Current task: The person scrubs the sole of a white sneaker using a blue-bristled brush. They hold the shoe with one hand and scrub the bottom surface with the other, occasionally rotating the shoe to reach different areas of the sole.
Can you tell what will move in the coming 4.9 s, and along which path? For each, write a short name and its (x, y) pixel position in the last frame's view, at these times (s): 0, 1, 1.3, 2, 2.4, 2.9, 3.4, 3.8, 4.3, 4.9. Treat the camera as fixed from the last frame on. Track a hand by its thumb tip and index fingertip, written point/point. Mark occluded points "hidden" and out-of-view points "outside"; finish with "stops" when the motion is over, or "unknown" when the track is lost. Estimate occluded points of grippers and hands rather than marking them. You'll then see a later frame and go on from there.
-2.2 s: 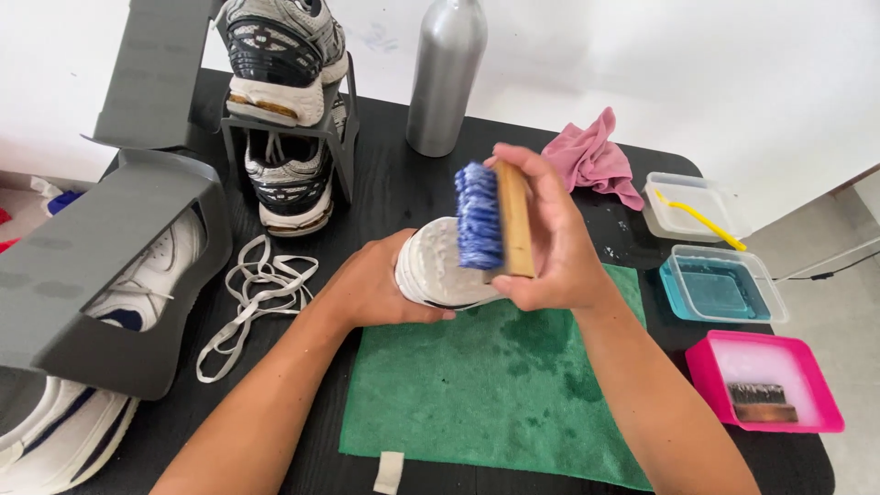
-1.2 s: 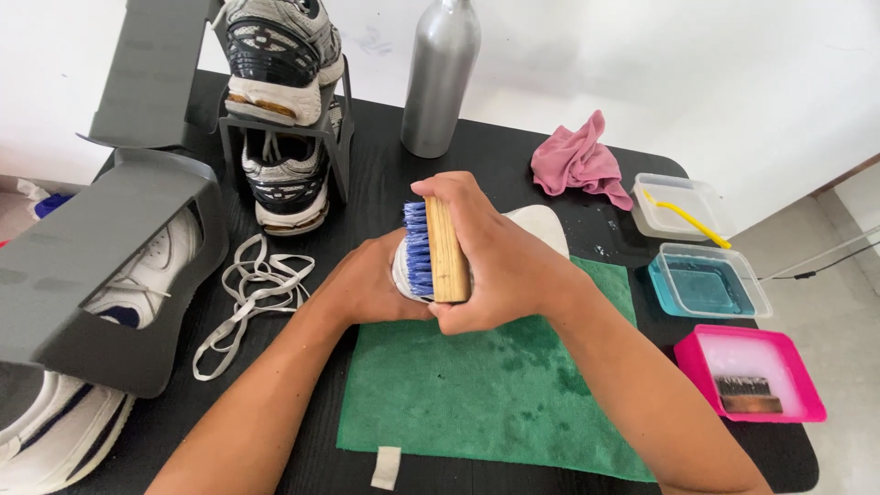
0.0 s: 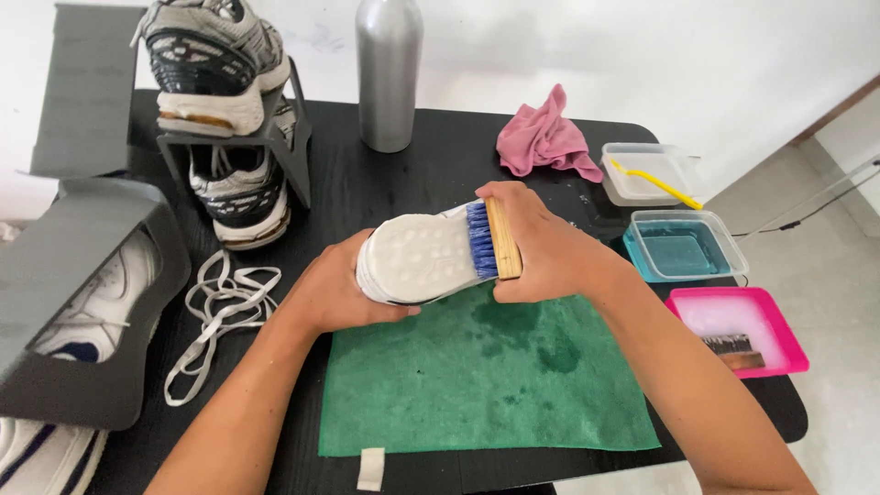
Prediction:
wooden brush with blue bristles: (494, 239) (534, 193) (520, 206) (477, 219) (504, 212) (508, 213) (494, 235) (522, 230) (525, 219) (534, 239)
right hand: (505, 290)/(480, 194) (515, 190)/(549, 210) (516, 204)/(532, 181) (471, 204)/(481, 199) (500, 196)/(509, 194) (490, 216)/(503, 212) (483, 224)/(494, 229) (515, 219)/(526, 228) (518, 204)/(526, 211) (527, 226)/(533, 231)

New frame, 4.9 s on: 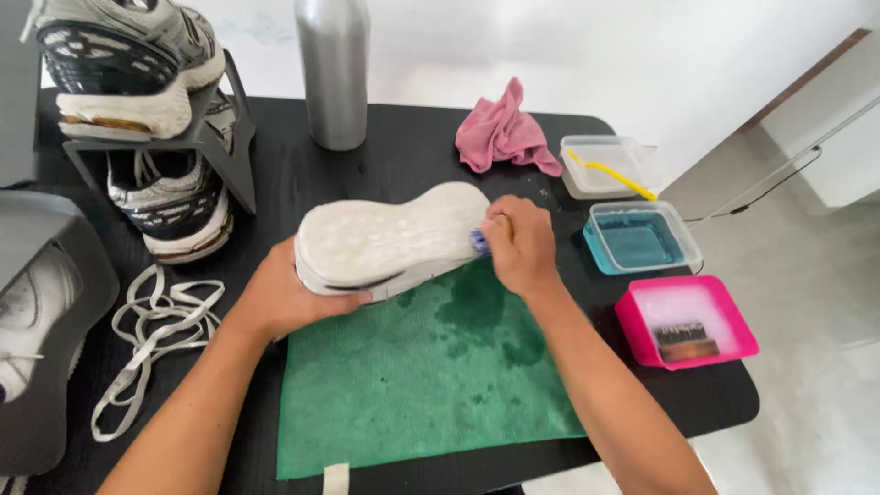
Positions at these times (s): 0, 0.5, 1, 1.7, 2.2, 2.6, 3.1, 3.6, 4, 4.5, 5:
wooden brush with blue bristles: (491, 234) (428, 241) (425, 192) (414, 228) (371, 258) (358, 267) (391, 209) (321, 232) (335, 217) (347, 217) (358, 248)
left hand: (366, 303)/(346, 231) (367, 306)/(348, 236) (366, 302)/(346, 227) (369, 309)/(353, 238) (364, 316)/(355, 244) (365, 310)/(354, 248) (377, 305)/(353, 238) (368, 312)/(355, 237) (369, 311)/(354, 260) (368, 311)/(355, 246) (377, 308)/(357, 251)
right hand: (483, 221)/(489, 226) (408, 245)/(422, 240) (401, 192)/(427, 201) (391, 238)/(404, 231) (342, 264)/(359, 255) (338, 278)/(347, 266) (389, 238)/(396, 185) (320, 241)/(298, 186) (336, 227)/(336, 163) (346, 228)/(360, 167) (354, 261)/(370, 202)

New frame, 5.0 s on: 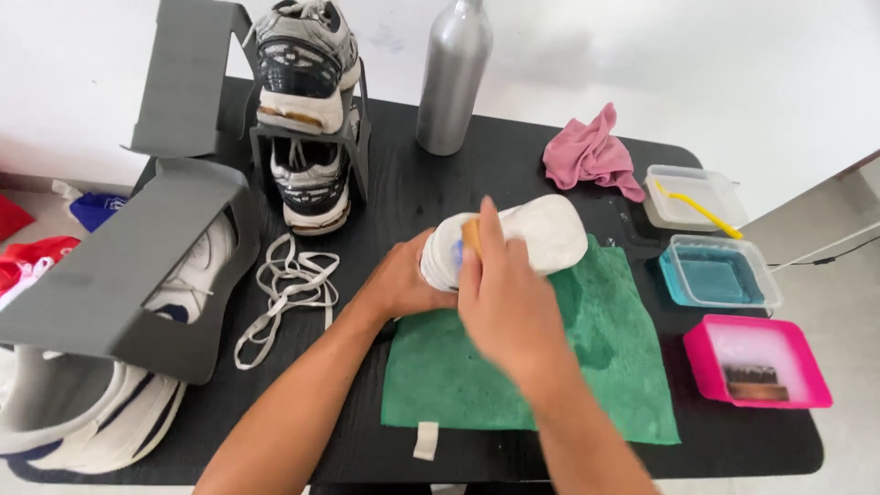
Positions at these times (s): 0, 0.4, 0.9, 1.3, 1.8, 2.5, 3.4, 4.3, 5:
wooden brush with blue bristles: (470, 245) (473, 242) (484, 253) (480, 255) (471, 218) (457, 210) (467, 248) (491, 231) (493, 232)
right hand: (469, 255)/(485, 206) (471, 250)/(486, 203) (486, 257)/(491, 199) (485, 275)/(479, 207) (470, 234)/(484, 180) (458, 225)/(467, 165) (469, 265)/(477, 205) (495, 234)/(512, 193) (503, 235)/(507, 179)

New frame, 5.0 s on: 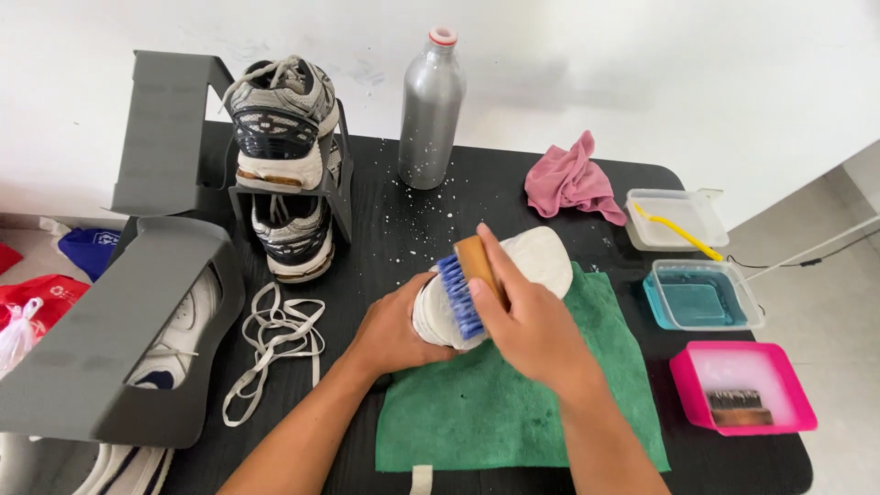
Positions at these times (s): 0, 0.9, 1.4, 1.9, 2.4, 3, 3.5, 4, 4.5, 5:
wooden brush with blue bristles: (469, 285) (515, 255) (529, 260) (545, 264) (545, 267) (545, 269) (545, 268) (546, 268) (563, 252) (502, 295)
silver metal bottle: (432, 111) (432, 111) (432, 111) (432, 111) (432, 111) (428, 106) (417, 106) stops
left hand: (458, 352)/(444, 276) (458, 345)/(441, 270) (459, 348)/(441, 270) (458, 362)/(445, 268) (401, 230)/(416, 192) (426, 46)/(410, 41) (411, 50)/(405, 48) (428, 50)/(411, 39) (438, 391)/(414, 266) (444, 354)/(435, 273)
right hand: (477, 290)/(481, 230) (515, 256)/(516, 242) (522, 259)/(541, 254) (546, 263)/(551, 261) (548, 264)/(552, 262) (549, 266)/(552, 265) (548, 266)/(552, 265) (550, 266)/(553, 265) (570, 264)/(577, 238) (471, 300)/(499, 279)

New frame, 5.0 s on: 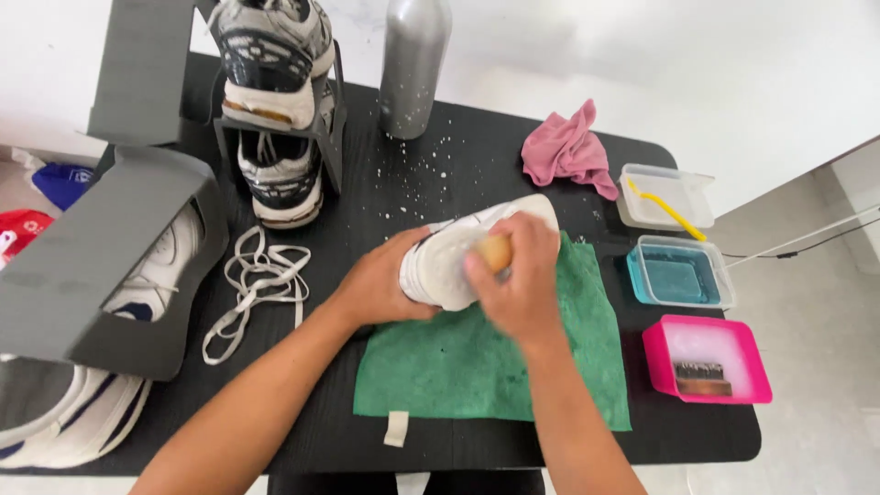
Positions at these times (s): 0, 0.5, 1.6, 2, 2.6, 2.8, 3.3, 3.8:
wooden brush with blue bristles: (494, 254) (448, 280) (474, 241) (501, 243) (453, 278) (558, 240) (521, 225) (546, 220)
left hand: (430, 311)/(427, 232) (436, 311)/(435, 235) (431, 302)/(431, 247) (431, 308)/(426, 259) (437, 308)/(431, 254) stops
right hand: (463, 257)/(492, 239) (417, 289)/(446, 264) (458, 243)/(474, 231) (489, 228)/(500, 237) (422, 290)/(444, 259) (551, 235)/(563, 229) (507, 224)/(520, 210) (537, 211)/(547, 205)

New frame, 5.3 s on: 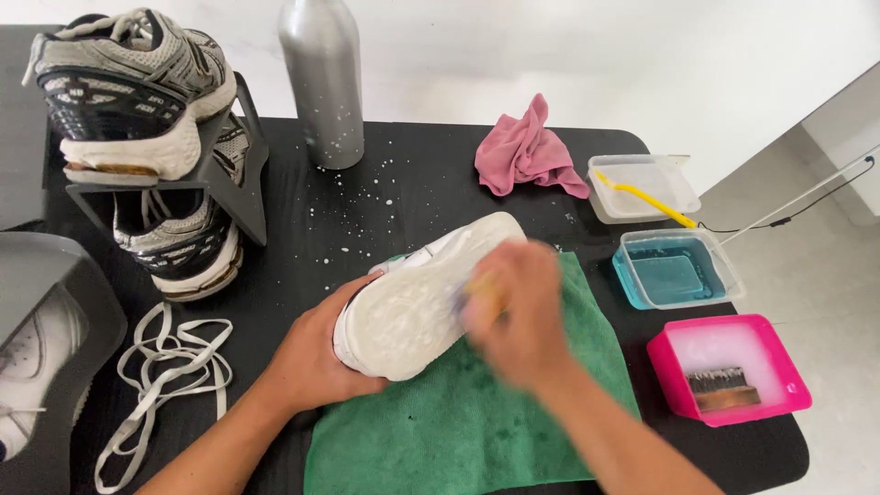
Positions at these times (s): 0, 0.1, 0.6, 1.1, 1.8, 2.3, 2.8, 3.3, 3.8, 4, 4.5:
wooden brush with blue bristles: (478, 297) (454, 342) (480, 311) (518, 278) (486, 315) (482, 320) (476, 361) (448, 362) (499, 301) (428, 369) (411, 358)
left hand: (379, 380)/(380, 274) (380, 383)/(381, 275) (378, 383)/(379, 274) (379, 383)/(380, 272) (379, 382)/(382, 270) (396, 373)/(381, 273) (409, 375)/(382, 277) (410, 375)/(379, 280) (411, 373)/(380, 281) (413, 385)/(384, 287) (412, 395)/(385, 287)
right hand: (483, 290)/(478, 290) (439, 362)/(445, 326) (485, 298)/(479, 315) (505, 288)/(506, 260) (469, 330)/(476, 296) (458, 341)/(476, 301) (438, 393)/(473, 382) (402, 395)/(445, 374) (473, 310)/(504, 287) (401, 392)/(407, 337) (403, 385)/(405, 332)

